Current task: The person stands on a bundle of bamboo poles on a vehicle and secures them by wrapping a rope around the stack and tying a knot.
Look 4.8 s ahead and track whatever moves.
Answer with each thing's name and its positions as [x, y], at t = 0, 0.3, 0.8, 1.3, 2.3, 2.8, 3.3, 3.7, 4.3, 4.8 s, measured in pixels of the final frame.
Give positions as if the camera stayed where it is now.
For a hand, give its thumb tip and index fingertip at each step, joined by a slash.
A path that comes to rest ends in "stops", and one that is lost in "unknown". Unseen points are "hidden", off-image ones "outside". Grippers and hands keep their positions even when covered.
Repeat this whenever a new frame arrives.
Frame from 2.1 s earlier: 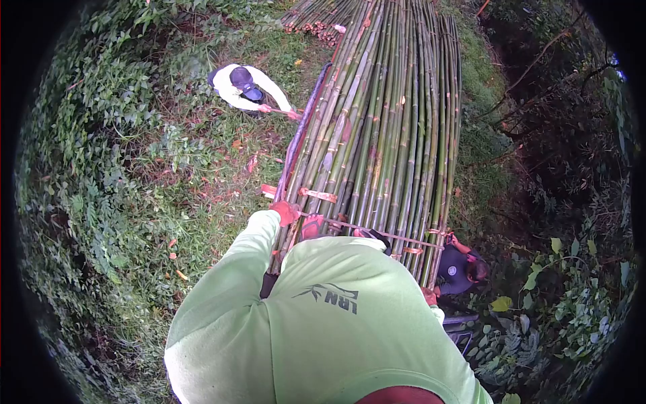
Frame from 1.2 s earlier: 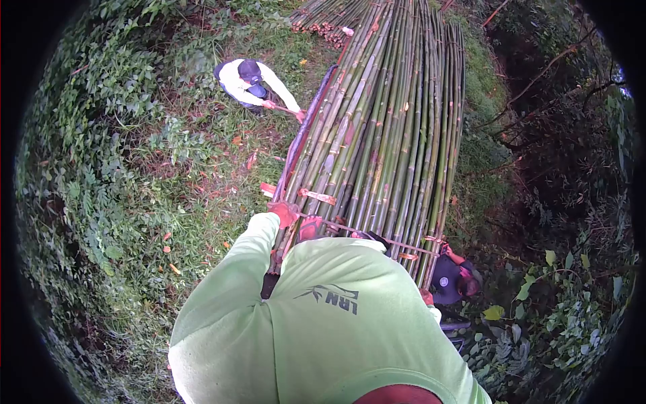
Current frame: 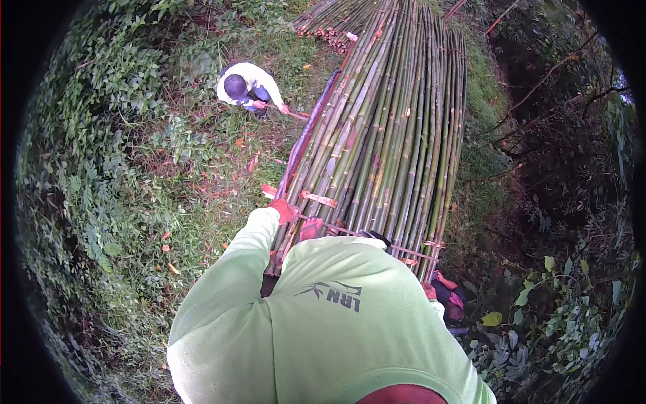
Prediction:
left hand: [296, 211]/[285, 216] [290, 212]/[281, 218] [292, 213]/[284, 213] [303, 162]/[297, 156] [320, 114]/[310, 112] [309, 118]/[302, 112] [301, 129]/[295, 117] [292, 178]/[287, 172] [295, 172]/[289, 158] [309, 195]/[307, 182]
right hand: [415, 291]/[416, 288] [415, 282]/[413, 284] [417, 263]/[416, 262] [422, 248]/[424, 244] [425, 271]/[422, 274] [425, 255]/[423, 256] [422, 249]/[421, 251] [420, 243]/[418, 245] [415, 235]/[415, 236] [412, 241]/[413, 243]

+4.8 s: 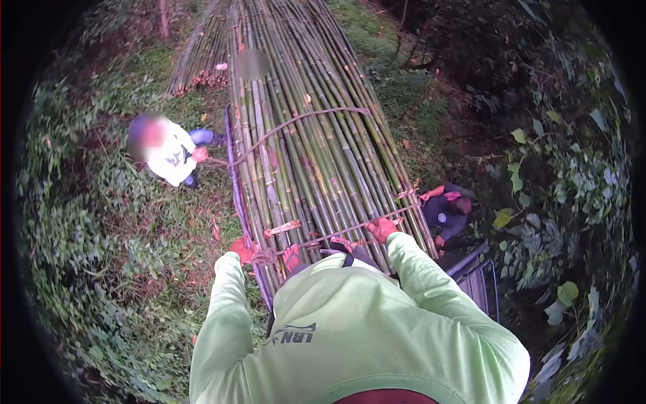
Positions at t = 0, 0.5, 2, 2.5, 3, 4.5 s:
long thick brown rope: [288, 122] [288, 122] [288, 122] [288, 122] [288, 122] [391, 151]
left hand: [256, 249]/[248, 238] [263, 251]/[262, 243] [291, 177]/[286, 176] [312, 82]/[306, 78] [351, 136]/[344, 134] [425, 145]/[423, 142]
right hand: [368, 225]/[371, 224] [386, 242]/[388, 245] [442, 198]/[449, 197] [449, 213]/[451, 219] [428, 188]/[430, 189] [430, 154]/[431, 153]

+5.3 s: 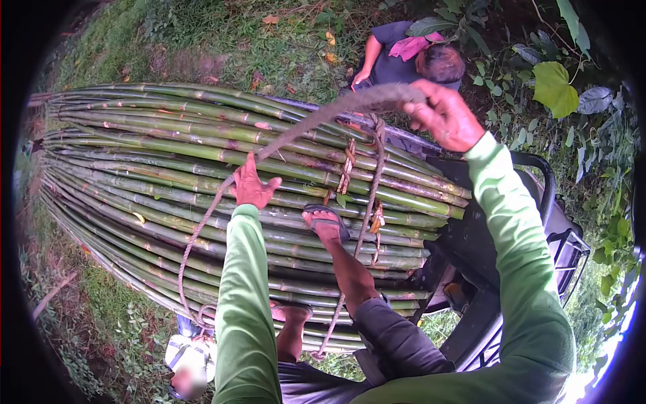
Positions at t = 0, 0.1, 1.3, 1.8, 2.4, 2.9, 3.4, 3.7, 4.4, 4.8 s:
long thick brown rope: [278, 143] [282, 137] [301, 139] [331, 202] [343, 214] [304, 213] [311, 204] [299, 207] [295, 189] [286, 183]
left hand: [277, 182]/[253, 154] [275, 184]/[257, 157] [288, 158]/[286, 150] [346, 198]/[346, 190] [365, 212]/[357, 199] [370, 176]/[370, 159] [374, 172]/[372, 165] [346, 183]/[341, 182] [350, 179]/[350, 163] [295, 244]/[286, 231]
right hand: [409, 108]/[407, 104] [419, 98]/[414, 95] [377, 128]/[384, 115] [358, 141]/[351, 140] [362, 150]/[362, 147] [366, 122]/[364, 119] [381, 118]/[372, 129] [354, 163]/[348, 171] [364, 168]/[359, 169] [359, 173]/[358, 176]

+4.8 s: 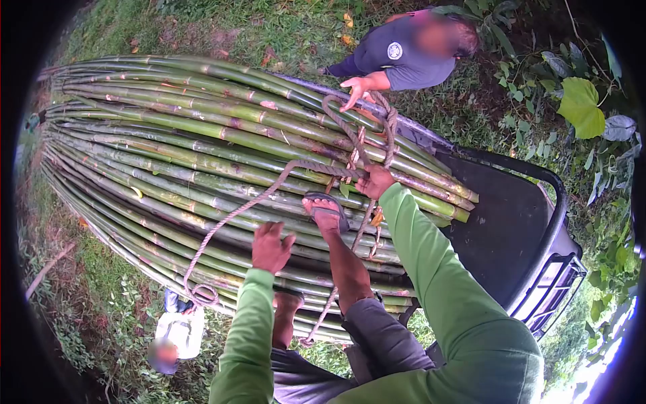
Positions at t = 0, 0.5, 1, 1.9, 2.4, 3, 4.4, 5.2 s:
long thick brown rope: [288, 169] [276, 188] [105, 329] stops
left hand: [291, 238]/[283, 223] [287, 274]/[280, 265] [289, 304]/[283, 290] [261, 384]/[254, 368] outside outside outside outside
right hand: [366, 166]/[364, 168] [367, 141]/[364, 142] [367, 221]/[367, 224] [420, 265]/[415, 257] [447, 302]/[448, 272] [454, 334]/[459, 297] [426, 343]/[419, 290] [450, 295]/[442, 294]

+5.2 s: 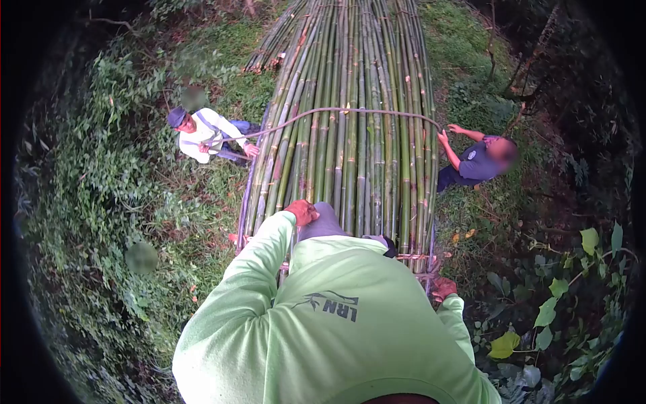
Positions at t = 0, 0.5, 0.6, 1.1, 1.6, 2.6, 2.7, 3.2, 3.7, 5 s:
left hand: [317, 216]/[314, 214] [334, 210]/[333, 206] [340, 210]/[338, 207] [364, 218]/[360, 214] [373, 221]/[370, 217] [373, 226]/[369, 221] [373, 227]/[370, 223] [385, 231]/[382, 225] [386, 233]/[384, 228] [339, 218]/[335, 213]
right hand: [433, 289]/[433, 286] [426, 293]/[428, 284] [422, 296]/[424, 285] [429, 293]/[431, 288] [429, 296]/[430, 291] [425, 306]/[429, 301] [418, 317]/[421, 302] [426, 302]/[429, 301] [424, 307]/[428, 307] [425, 316]/[425, 306]

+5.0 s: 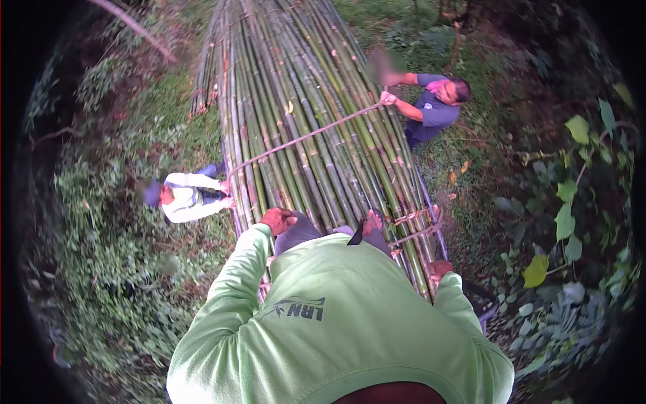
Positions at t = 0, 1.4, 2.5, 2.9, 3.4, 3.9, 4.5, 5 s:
left hand: [295, 221]/[292, 218] [272, 231]/[269, 231] [287, 231]/[285, 227] stops
right hand: [435, 274]/[431, 264] [439, 239]/[437, 233] [430, 238]/[430, 229] [429, 234]/[431, 227] [426, 231]/[423, 226] [421, 229]/[425, 221] [423, 234]/[426, 224] [429, 247]/[428, 239]

